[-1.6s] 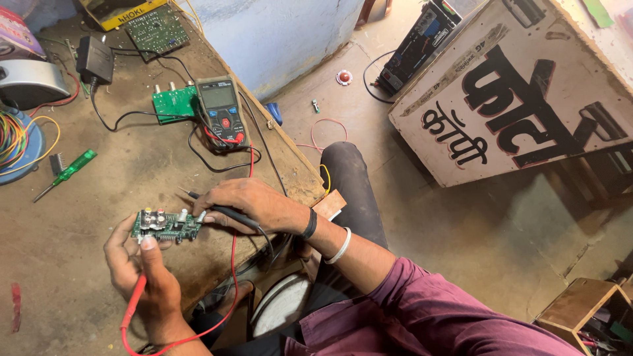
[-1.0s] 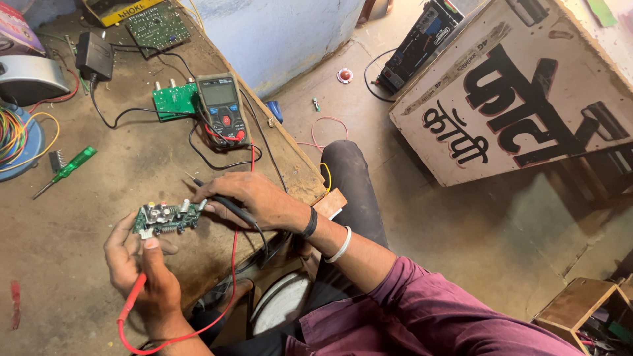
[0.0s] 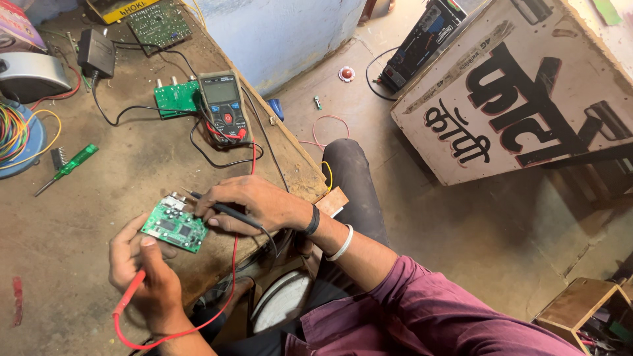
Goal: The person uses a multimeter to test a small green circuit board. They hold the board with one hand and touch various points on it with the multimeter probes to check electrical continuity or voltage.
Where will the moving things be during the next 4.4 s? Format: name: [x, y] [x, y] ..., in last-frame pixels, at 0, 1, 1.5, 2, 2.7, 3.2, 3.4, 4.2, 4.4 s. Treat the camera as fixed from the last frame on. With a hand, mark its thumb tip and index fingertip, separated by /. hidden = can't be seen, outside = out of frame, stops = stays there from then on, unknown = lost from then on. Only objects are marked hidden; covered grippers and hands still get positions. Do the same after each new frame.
green circuit board with chips and RCA jacks: [176, 225] [164, 220] [170, 222] stops
red multimeter probe: [131, 291] [115, 297] [113, 298] [115, 297] stops
black multimeter probe: [228, 210] [217, 204] [215, 206] [216, 206] [215, 210] [216, 205] stops
left hand: [149, 234]/[142, 217] [139, 237]/[129, 222] [142, 238]/[134, 223] [143, 237]/[135, 221] stops
right hand: [212, 224]/[201, 213] [209, 222]/[190, 197] [208, 222]/[193, 202] [211, 216]/[198, 203] [212, 217]/[200, 208] [211, 210]/[203, 204] stops

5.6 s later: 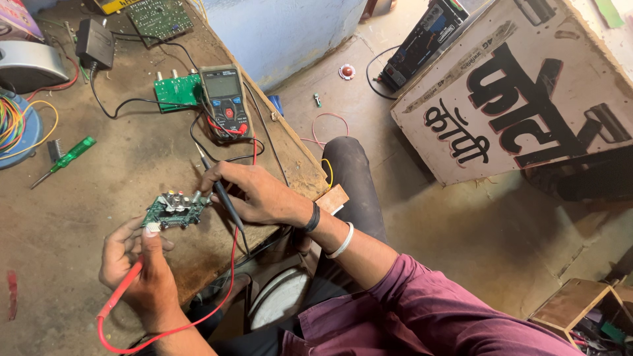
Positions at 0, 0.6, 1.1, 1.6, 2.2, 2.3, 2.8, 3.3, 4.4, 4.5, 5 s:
green circuit board with chips and RCA jacks: [175, 211] [174, 198] [208, 218] [203, 217] [207, 210] [208, 210] [190, 213] [189, 213] [190, 215] [190, 216] [196, 216]
red multimeter probe: [122, 287] [120, 288] [128, 282] [151, 274] [176, 267] [177, 266] [163, 271] [162, 271] [167, 268] [167, 268] [174, 266]
left hand: [151, 225]/[143, 220] [144, 228]/[139, 219] [155, 225]/[134, 214] [183, 227]/[151, 211] [216, 235]/[179, 211] [216, 234]/[180, 212] [185, 221]/[172, 213] [184, 222]/[172, 212] [181, 227]/[173, 214] [181, 227]/[176, 214] [186, 227]/[179, 215]
right hand: [218, 196]/[206, 186] [218, 197]/[210, 182] [216, 196]/[212, 182] [215, 193]/[215, 179] [215, 188]/[216, 171] [214, 189]/[217, 171] [214, 190]/[216, 175] [214, 190]/[216, 174] [216, 194]/[216, 179] [216, 194]/[217, 178] [218, 196]/[224, 179]

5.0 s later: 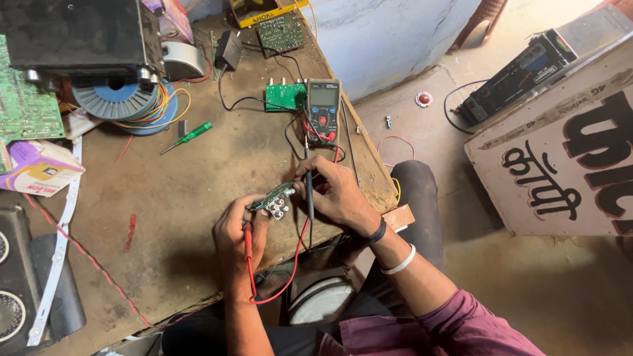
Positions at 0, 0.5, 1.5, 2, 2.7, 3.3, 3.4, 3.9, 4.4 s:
green circuit board with chips and RCA jacks: [273, 201] [275, 199] [261, 196] [264, 198] stops
red multimeter probe: [248, 241] [249, 242] [224, 234] [229, 237] [235, 242] stops
left hand: [263, 209]/[258, 197] [263, 210]/[260, 197] [247, 208]/[236, 201] [250, 206]/[239, 204] [259, 204]/[250, 202] stops

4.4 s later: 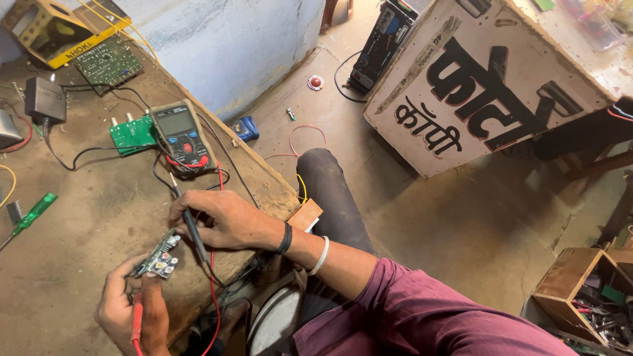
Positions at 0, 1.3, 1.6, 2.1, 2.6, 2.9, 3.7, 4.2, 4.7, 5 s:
green circuit board with chips and RCA jacks: [158, 258] [155, 253] [155, 252] [154, 252] [153, 253] [145, 255] [144, 252] stops
red multimeter probe: [136, 318] [125, 303] [125, 303] [128, 303] [130, 314] [128, 318] [123, 316] [123, 309] [122, 303] [122, 300]
left hand: [155, 264]/[143, 260] [145, 270]/[141, 253] [145, 269]/[139, 255] [145, 267]/[139, 252] [143, 262]/[135, 263] [146, 270]/[127, 259] [136, 269]/[120, 260] [132, 266]/[124, 253] [129, 260]/[121, 246] [125, 255]/[131, 245]

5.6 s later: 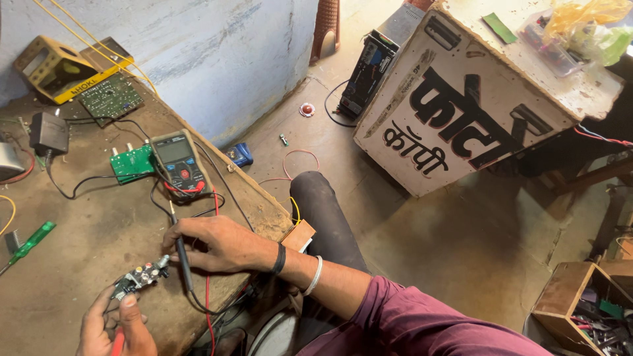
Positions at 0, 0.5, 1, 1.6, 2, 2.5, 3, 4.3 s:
green circuit board with chips and RCA jacks: [140, 278] [132, 286] [145, 279] [147, 272] [142, 275] [131, 278] [154, 276] [154, 284]
red multimeter probe: [118, 343] [112, 352] outside [117, 352] [115, 339] [115, 345] [129, 348] [122, 336]
black multimeter probe: [181, 250] [198, 247] [196, 246] [197, 244] [196, 250] [198, 257] [182, 261] [183, 271]
left hand: [133, 297]/[115, 292] [122, 304]/[105, 302] [130, 302]/[118, 298] [133, 303]/[121, 297] [125, 296]/[113, 297] [126, 295]/[105, 291] [155, 295]/[144, 291] [134, 296]/[115, 292]
right hand: [175, 261]/[168, 243] [169, 265]/[178, 248] [167, 261]/[177, 247] [174, 251]/[175, 245] [174, 262]/[167, 250] [173, 274]/[171, 262] [177, 297]/[156, 259] [186, 278]/[165, 271]

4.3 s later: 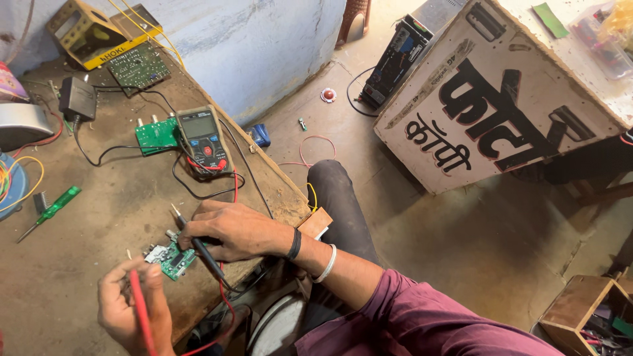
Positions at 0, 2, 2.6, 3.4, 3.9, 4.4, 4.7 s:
green circuit board with chips and RCA jacks: [172, 258] [190, 239] [199, 226] [183, 257] [177, 263] [172, 271] [172, 272]
red multimeter probe: [139, 305] hidden hidden [141, 266] [134, 275] [125, 285] [123, 287]
black multimeter probe: [201, 248] [174, 214] [213, 224] [203, 247] [196, 253] [189, 259] [188, 261]
left hand: [153, 268]/[134, 262] [196, 224]/[194, 208] [185, 224]/[181, 212] [166, 252]/[169, 239] [171, 242]/[167, 230] [152, 269]/[149, 255] [157, 261]/[156, 254]
right hand: [203, 255]/[184, 246] [194, 248]/[172, 230] [203, 244]/[191, 222] [194, 274]/[177, 248] [170, 282]/[145, 258] [182, 284]/[160, 256] [181, 287]/[163, 259]

